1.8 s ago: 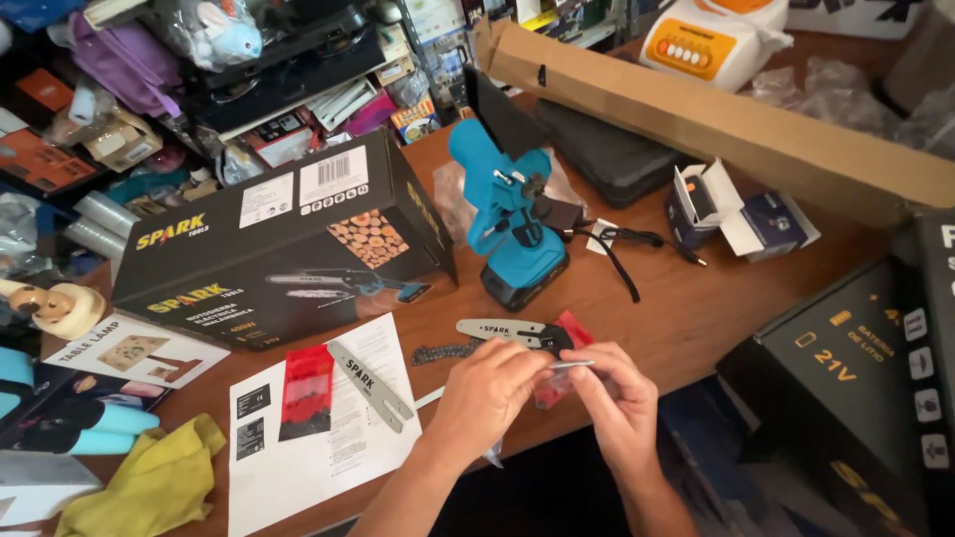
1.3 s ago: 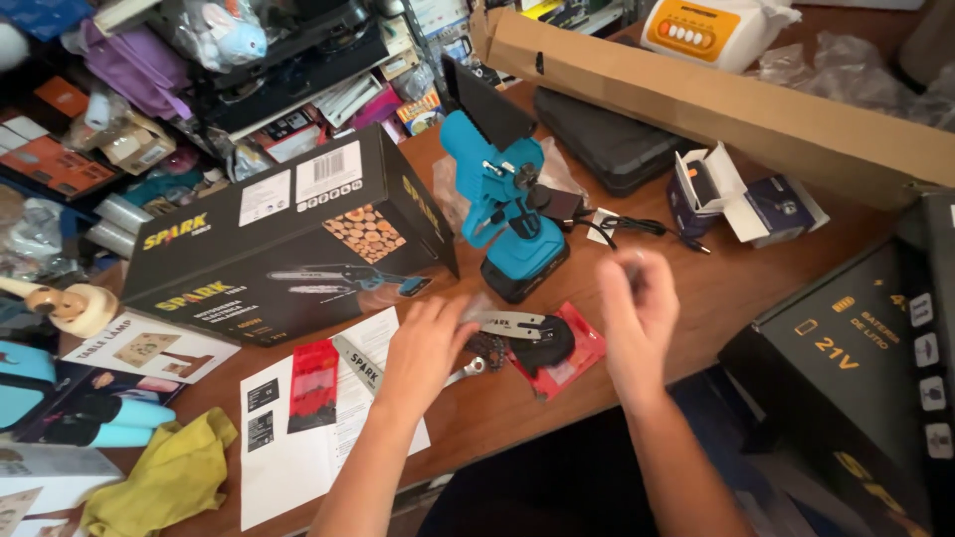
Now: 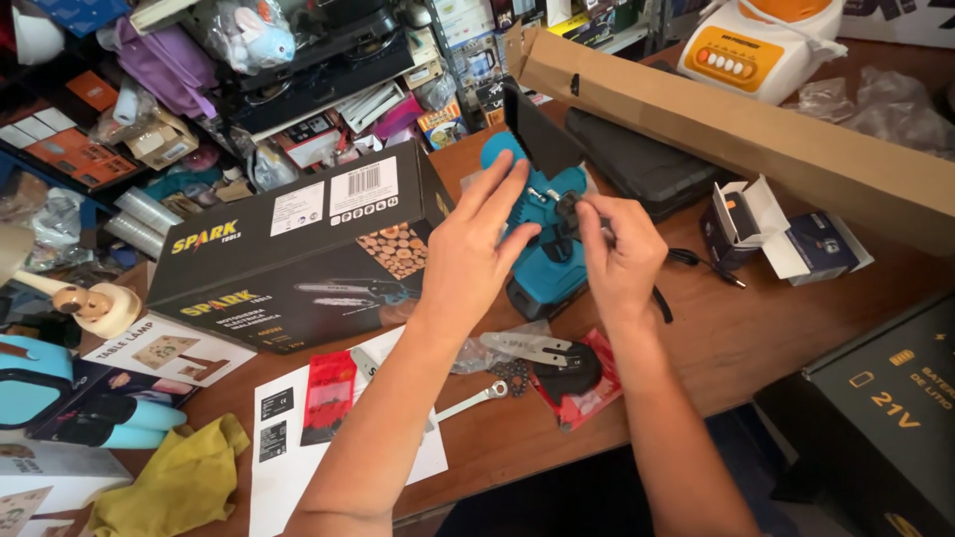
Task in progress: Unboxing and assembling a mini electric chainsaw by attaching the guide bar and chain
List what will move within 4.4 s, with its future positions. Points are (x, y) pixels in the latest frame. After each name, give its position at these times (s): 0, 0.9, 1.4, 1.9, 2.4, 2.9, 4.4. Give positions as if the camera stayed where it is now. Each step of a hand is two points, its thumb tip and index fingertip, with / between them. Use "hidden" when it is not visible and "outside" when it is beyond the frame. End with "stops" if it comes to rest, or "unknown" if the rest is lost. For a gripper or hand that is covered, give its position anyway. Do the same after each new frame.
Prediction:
silver wrench: (470, 403) (470, 403) (470, 403) (470, 403) (474, 391) (477, 379) (565, 226)
black plastic side cover: (570, 370) (570, 370) (570, 370) (570, 370) (547, 375) (550, 379) (564, 376)
left hand: (536, 223)/(525, 161) (540, 234)/(474, 158) (559, 229)/(536, 186) (547, 238)/(528, 198) (483, 397)/(482, 384) (496, 379)/(498, 371) (528, 234)/(544, 222)
right hand: (583, 208)/(584, 196) (565, 214)/(583, 192) (571, 199)/(588, 190) (568, 211)/(604, 177) (540, 359)/(543, 350) (553, 358)/(555, 336) (583, 302)/(585, 287)

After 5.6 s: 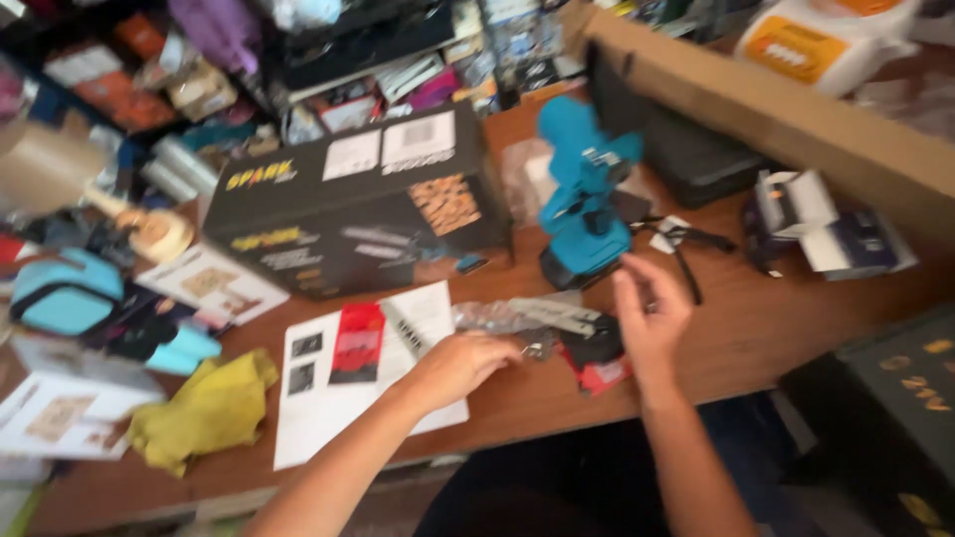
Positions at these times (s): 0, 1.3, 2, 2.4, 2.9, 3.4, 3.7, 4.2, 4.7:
dark saw chain loop: (534, 342) (516, 342) (500, 252) (562, 166) (565, 153) (482, 273) (475, 305) (467, 315) (467, 315)
silver wrench: (522, 354) (470, 362) stops
small metal screwdriver: hidden hidden hidden (667, 246) (664, 225) (580, 284) (532, 317) (517, 355) (498, 372)
left hand: (504, 361)/(519, 360) (485, 353)/(489, 340) (484, 201)/(490, 193) (519, 85)/(529, 79) (537, 70)/(535, 59) (443, 200)/(443, 183) (434, 269)/(432, 256) (411, 351)/(394, 311) (387, 333)/(396, 312)
right hand: (617, 275)/(622, 258) (543, 359)/(541, 342) (520, 288)/(527, 258) (614, 240)/(620, 230) (617, 208)/(624, 201) (537, 301)/(537, 287) (528, 322)/(524, 312) (502, 358)/(493, 340) (487, 373)/(481, 349)

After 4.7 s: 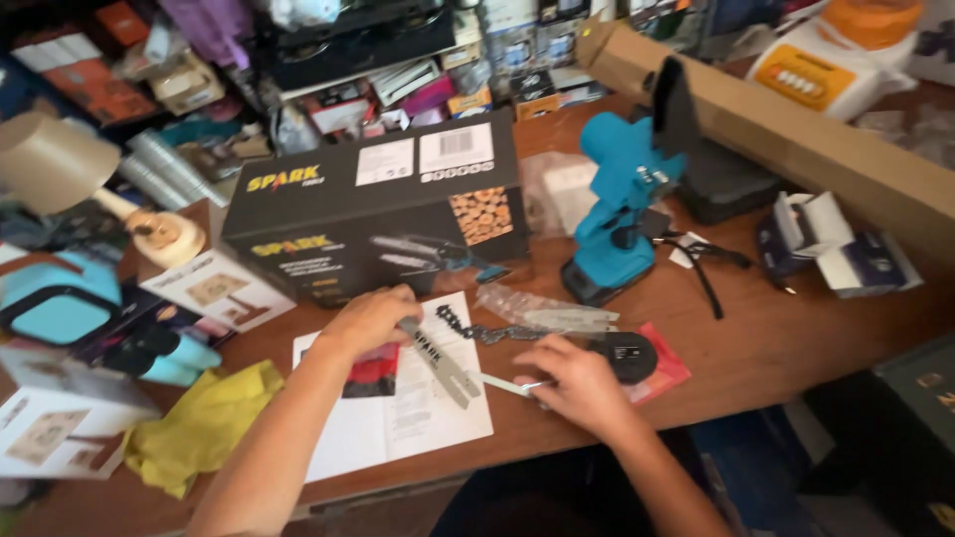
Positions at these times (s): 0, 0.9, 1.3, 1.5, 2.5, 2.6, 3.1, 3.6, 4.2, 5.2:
teal mini chainsaw body: (624, 197) (624, 197) (624, 197) (612, 192) (608, 199) (607, 199) (608, 198) (611, 198) (640, 178) (635, 182)
long grey SPARK guide bar: (440, 362) (562, 161) (615, 111) (618, 112) (619, 126) (618, 126) (617, 127) (646, 116) (621, 126) (632, 127)
small metal screwdriver: (534, 385) (670, 244) (684, 228) (670, 231) hidden hidden hidden hidden hidden hidden
left hand: (409, 344)/(418, 322) (547, 130)/(534, 111) (611, 92)/(601, 87) (614, 91)/(604, 88) (616, 109)/(613, 99) (615, 109)/(611, 98) (611, 113)/(601, 104) (611, 129)/(598, 114) (614, 157)/(599, 111) (624, 160)/(622, 116)
right hand: (523, 386)/(517, 362) (608, 228)/(613, 217) (633, 191)/(657, 184) (627, 194)/(657, 176) (609, 195)/(648, 163) (607, 196)/(644, 163) (612, 195)/(637, 170) (614, 194)/(636, 171) (628, 116)/(631, 66) (666, 101)/(634, 106)

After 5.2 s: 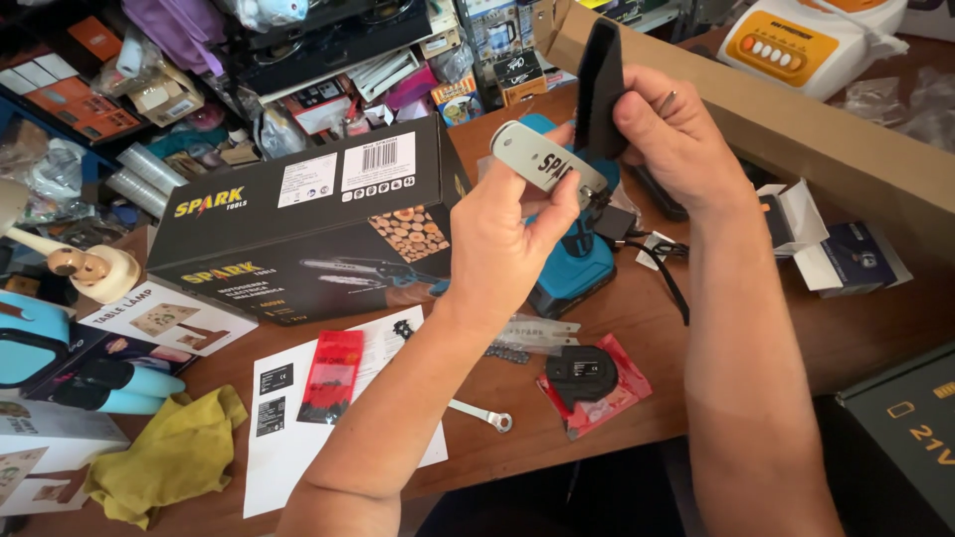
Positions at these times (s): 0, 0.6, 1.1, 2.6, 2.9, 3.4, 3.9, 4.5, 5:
teal mini chainsaw body: (575, 224) (573, 223) (574, 219) (549, 218) (552, 219) (546, 216) stops
long grey SPARK guide bar: (549, 164) (537, 151) (534, 148) (513, 154) (532, 153) (529, 152) (525, 155) (528, 147) (523, 154)
left hand: (573, 184)/(562, 131) (568, 177)/(554, 144) (567, 176)/(551, 150) (540, 178)/(516, 130) (539, 156)/(516, 114) (523, 149)/(513, 127) (514, 153)/(508, 143) (521, 135)/(515, 127) (516, 154)/(505, 132)
right hand: (623, 105)/(590, 110) (607, 128)/(575, 108) (615, 131)/(599, 106) (558, 222)/(624, 162) (530, 248)/(597, 168) (536, 234)/(564, 194) stops

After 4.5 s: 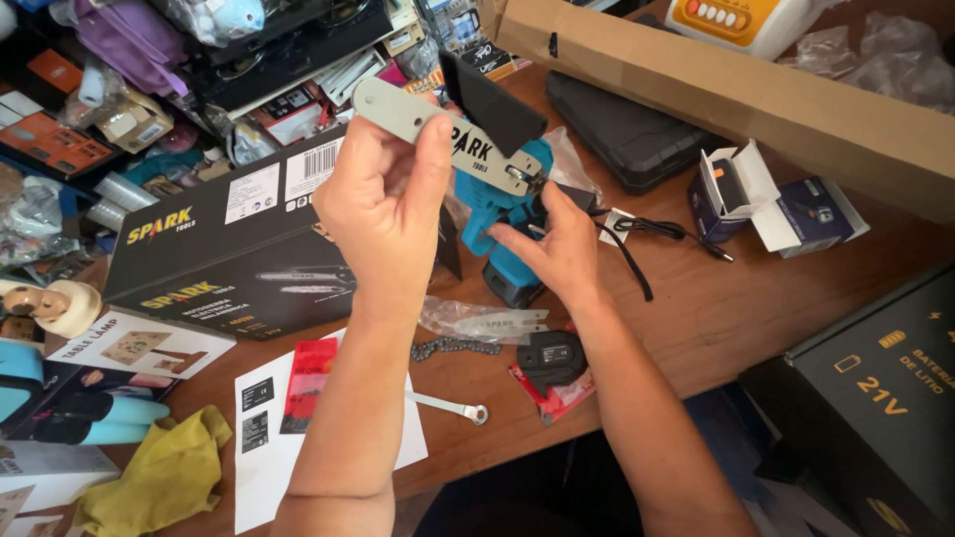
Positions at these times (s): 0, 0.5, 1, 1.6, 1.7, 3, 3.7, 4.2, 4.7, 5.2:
left hand: (437, 124)/(432, 117) (436, 144)/(423, 122) (444, 125)/(434, 123) (451, 121)/(441, 119) (454, 118)/(444, 116) (441, 139)/(429, 133) (444, 138)/(431, 129) (447, 124)/(436, 113) (441, 139)/(428, 124) (437, 149)/(426, 145)

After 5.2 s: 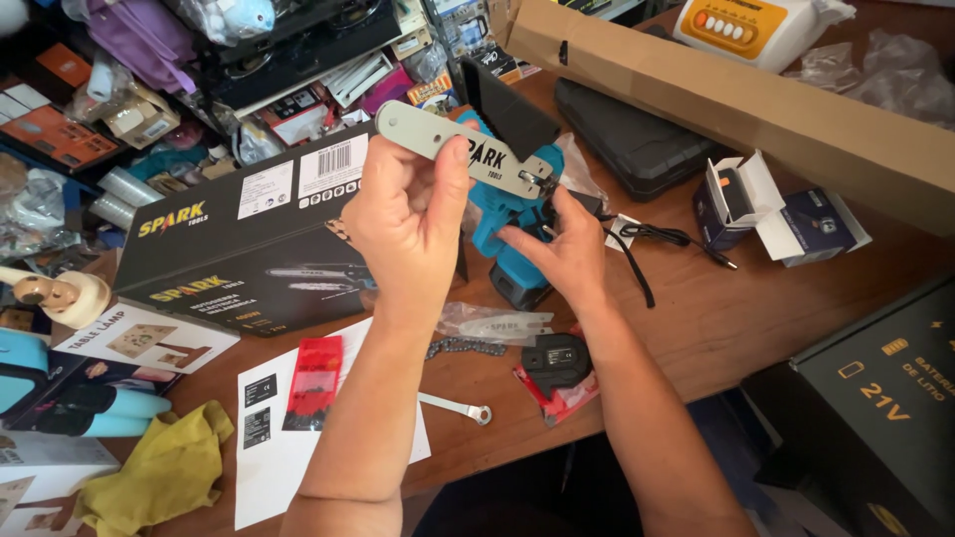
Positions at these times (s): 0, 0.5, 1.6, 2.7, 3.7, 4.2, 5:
teal mini chainsaw body: (512, 209) (515, 210) (513, 210) (524, 193) (522, 184) stops
long grey SPARK guide bar: (464, 149) (469, 144) (469, 141) (449, 123) (449, 123) (427, 114) (462, 319)
left hand: (456, 150)/(446, 145) (461, 143)/(451, 140) (482, 166)/(439, 113) (515, 204)/(513, 194) (491, 212)/(478, 198) (410, 85)/(416, 84) (459, 327)/(457, 308)
right hand: (500, 229)/(526, 185) (538, 212)/(532, 199) (546, 198)/(571, 165) (562, 184)/(552, 173) (530, 208)/(546, 196) (523, 211)/(546, 189) (489, 214)/(538, 198)

